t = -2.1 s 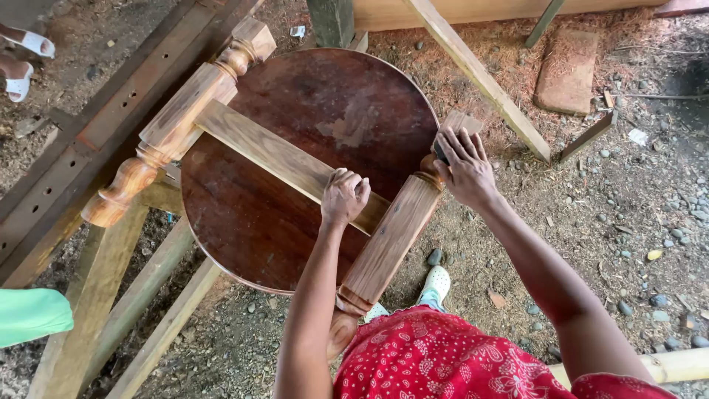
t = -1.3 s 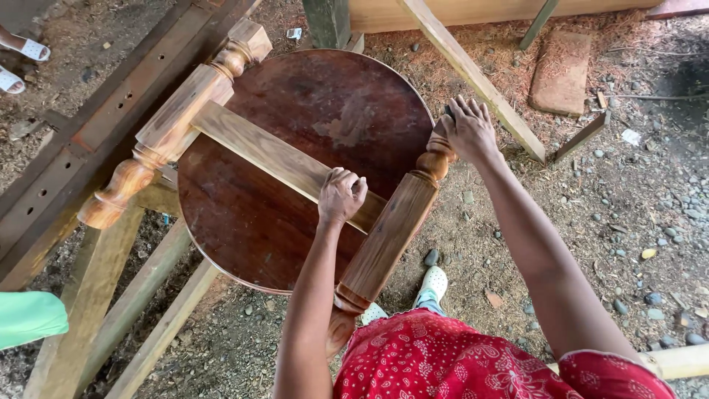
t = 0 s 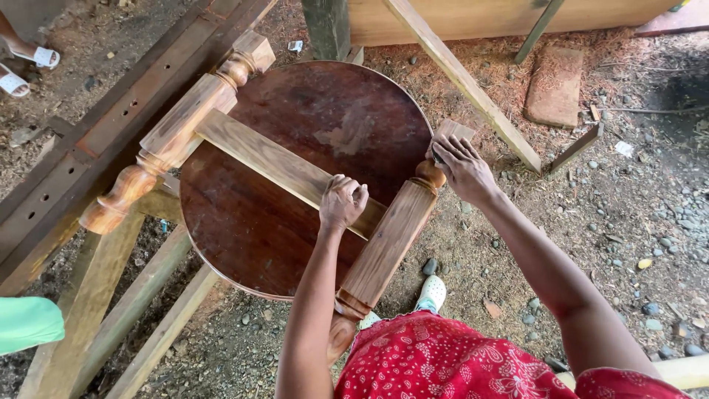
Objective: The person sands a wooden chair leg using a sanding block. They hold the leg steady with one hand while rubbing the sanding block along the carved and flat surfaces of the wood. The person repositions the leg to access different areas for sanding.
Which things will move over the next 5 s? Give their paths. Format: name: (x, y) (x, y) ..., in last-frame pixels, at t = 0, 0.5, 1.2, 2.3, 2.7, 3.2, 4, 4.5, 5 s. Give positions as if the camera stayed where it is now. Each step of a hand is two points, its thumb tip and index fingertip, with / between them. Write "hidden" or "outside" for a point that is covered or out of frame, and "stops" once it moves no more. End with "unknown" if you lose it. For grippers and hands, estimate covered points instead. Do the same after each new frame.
wooden frame of two turned legs and a crossbar: (288, 173) (290, 174) (288, 172) (294, 168) (297, 161) (296, 159) (292, 160) stops
dark sanding block: (441, 154) (443, 141) (443, 132) (471, 166) (457, 167) (456, 170) (457, 156) (450, 168) (447, 172)
right hand: (437, 165)/(434, 142) (430, 155)/(433, 132) (435, 135)/(437, 115) (471, 172)/(478, 159) (450, 171)/(461, 156) (451, 174)/(461, 157) (454, 160)/(465, 143) (454, 167)/(461, 155) (451, 170)/(456, 159)

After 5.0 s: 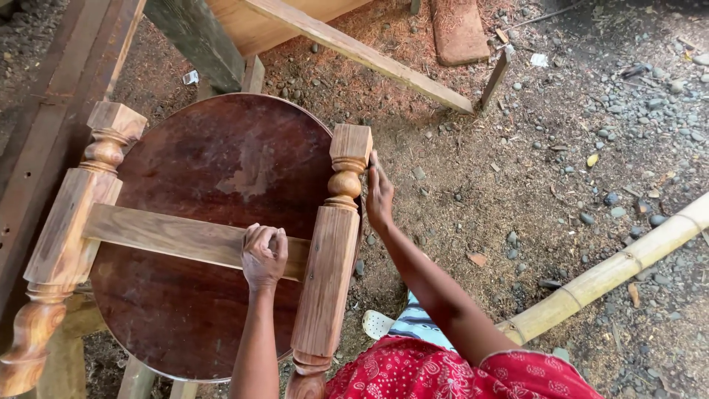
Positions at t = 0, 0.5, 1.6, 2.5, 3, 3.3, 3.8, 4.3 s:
dark sanding block: (370, 170) (373, 169) (368, 171) (369, 169) (368, 162) (371, 144) (372, 147) (369, 158)
right hand: (372, 168)/(374, 152) (376, 168)/(377, 152) (369, 176)/(370, 158) (370, 167)/(373, 150) (370, 163)/(372, 146) (372, 144)/(374, 127) (375, 141)/(376, 125) (371, 163)/(372, 148)

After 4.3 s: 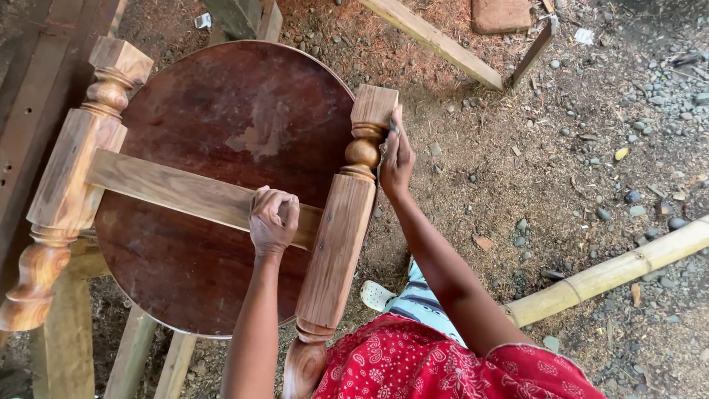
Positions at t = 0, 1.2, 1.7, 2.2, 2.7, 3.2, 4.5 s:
dark sanding block: (391, 131) (387, 142) (387, 148) (388, 145) (391, 140) stops

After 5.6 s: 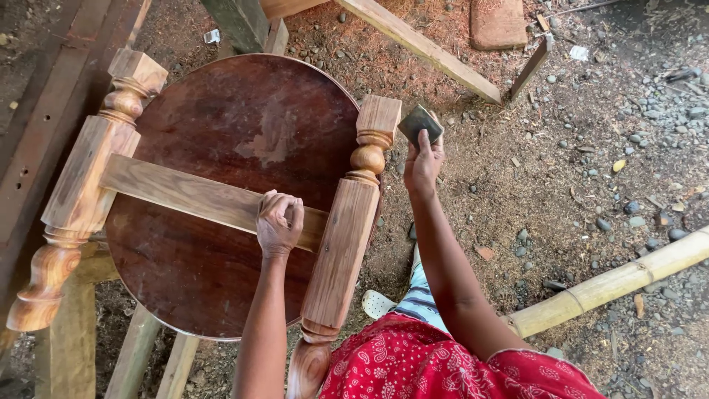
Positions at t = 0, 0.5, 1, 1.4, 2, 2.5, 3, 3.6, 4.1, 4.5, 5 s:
dark sanding block: (420, 126) (397, 135) (398, 120) (393, 145) (400, 113) (400, 113) (398, 117) (394, 145) (399, 136) (401, 132) (395, 128)
right hand: (424, 132)/(437, 117) (393, 139)/(401, 121) (400, 124)/(403, 108) (396, 148)/(398, 130) (403, 123)/(405, 105) (403, 122)/(401, 109) (403, 119)/(403, 105) (396, 143)/(401, 128) (411, 136)/(396, 119) (412, 134)/(399, 122) (400, 132)/(401, 118)

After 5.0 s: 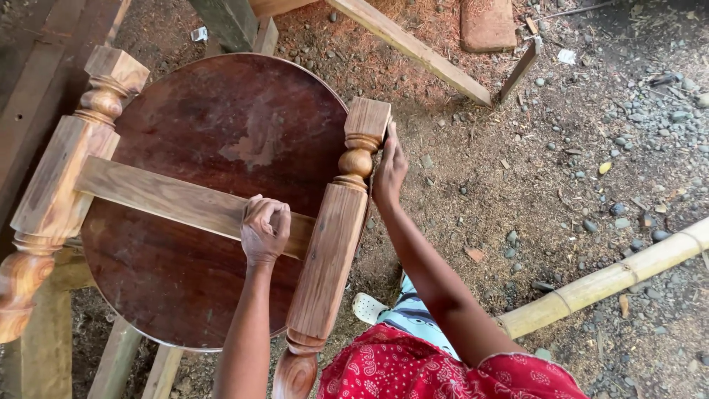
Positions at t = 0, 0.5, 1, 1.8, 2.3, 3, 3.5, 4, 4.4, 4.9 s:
wooden frame of two turned legs and a crossbar: (195, 205) (193, 208) (189, 210) (185, 210) (194, 220) (188, 222) (68, 180) (25, 143) (18, 127) outside
dark sanding block: (387, 135) (389, 109) (393, 108) (356, 86) (359, 99) (362, 94) (363, 141) (352, 149) (342, 163) (330, 163)
left hand: (285, 204)/(284, 209) (286, 204)/(284, 209) (289, 204)/(285, 208) (270, 196)/(268, 206) (162, 188)/(152, 222) (117, 191)/(133, 212) outside outside outside outside
right hand: (391, 140)/(393, 124) (394, 112)/(391, 101) (394, 118)/(388, 110) (360, 90)/(360, 83) (367, 92)/(371, 112) (376, 92)/(373, 105) (385, 144)/(374, 148) (370, 159)/(358, 156) (347, 170)/(342, 157) (336, 181)/(334, 160)

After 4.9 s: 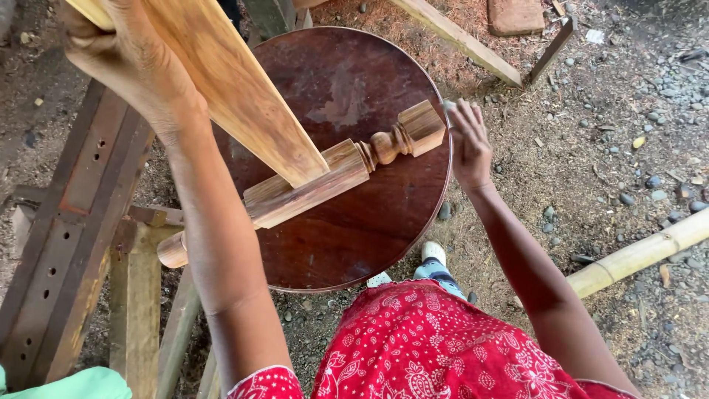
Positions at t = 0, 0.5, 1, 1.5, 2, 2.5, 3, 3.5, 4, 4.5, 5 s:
wooden frame of two turned legs and a crossbar: (219, 69) (226, 89) (227, 94) (203, 76) (189, 68) (184, 68) (186, 68) (189, 70) (193, 67) (193, 75) (186, 76)
dark sanding block: (450, 110) (409, 133) (417, 135) (426, 122) (407, 127) (395, 128) (421, 109) (397, 118) (404, 131) (418, 127) (397, 136)
left hand: (122, 13)/(108, 21) (156, 61)/(139, 55) (151, 48)/(158, 77) (156, 53)/(168, 45) (155, 50)/(158, 39) (156, 52)/(157, 43) (164, 51)/(161, 49) (158, 53)/(159, 48) (160, 51)/(160, 45) (161, 59)/(162, 49) (153, 54)/(156, 51)
right hand: (455, 125)/(453, 106) (410, 152)/(403, 132) (416, 153)/(410, 133) (425, 139)/(415, 122) (404, 137)/(400, 123) (392, 138)/(386, 120) (409, 116)/(405, 110) (389, 128)/(389, 113) (405, 140)/(398, 123) (413, 141)/(411, 122) (401, 146)/(395, 128)

